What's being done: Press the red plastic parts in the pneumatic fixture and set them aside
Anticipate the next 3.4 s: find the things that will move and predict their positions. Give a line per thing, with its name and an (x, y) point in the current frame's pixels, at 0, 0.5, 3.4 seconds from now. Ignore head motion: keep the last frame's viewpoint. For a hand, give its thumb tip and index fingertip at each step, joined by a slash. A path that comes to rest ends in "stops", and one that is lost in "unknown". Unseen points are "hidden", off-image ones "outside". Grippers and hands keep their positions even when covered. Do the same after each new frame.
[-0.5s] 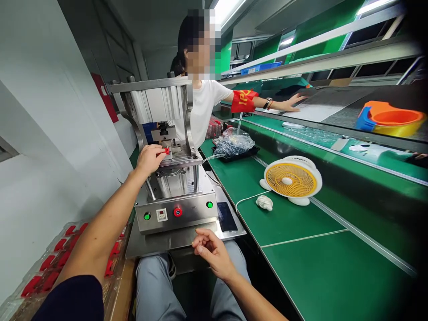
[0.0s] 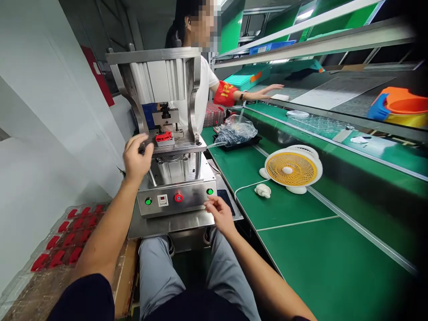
left hand: (150, 147)/(149, 141) (147, 202)/(139, 197) (171, 231)/(171, 233)
right hand: (207, 203)/(207, 198) (211, 191)/(214, 184) (264, 215)/(260, 216)

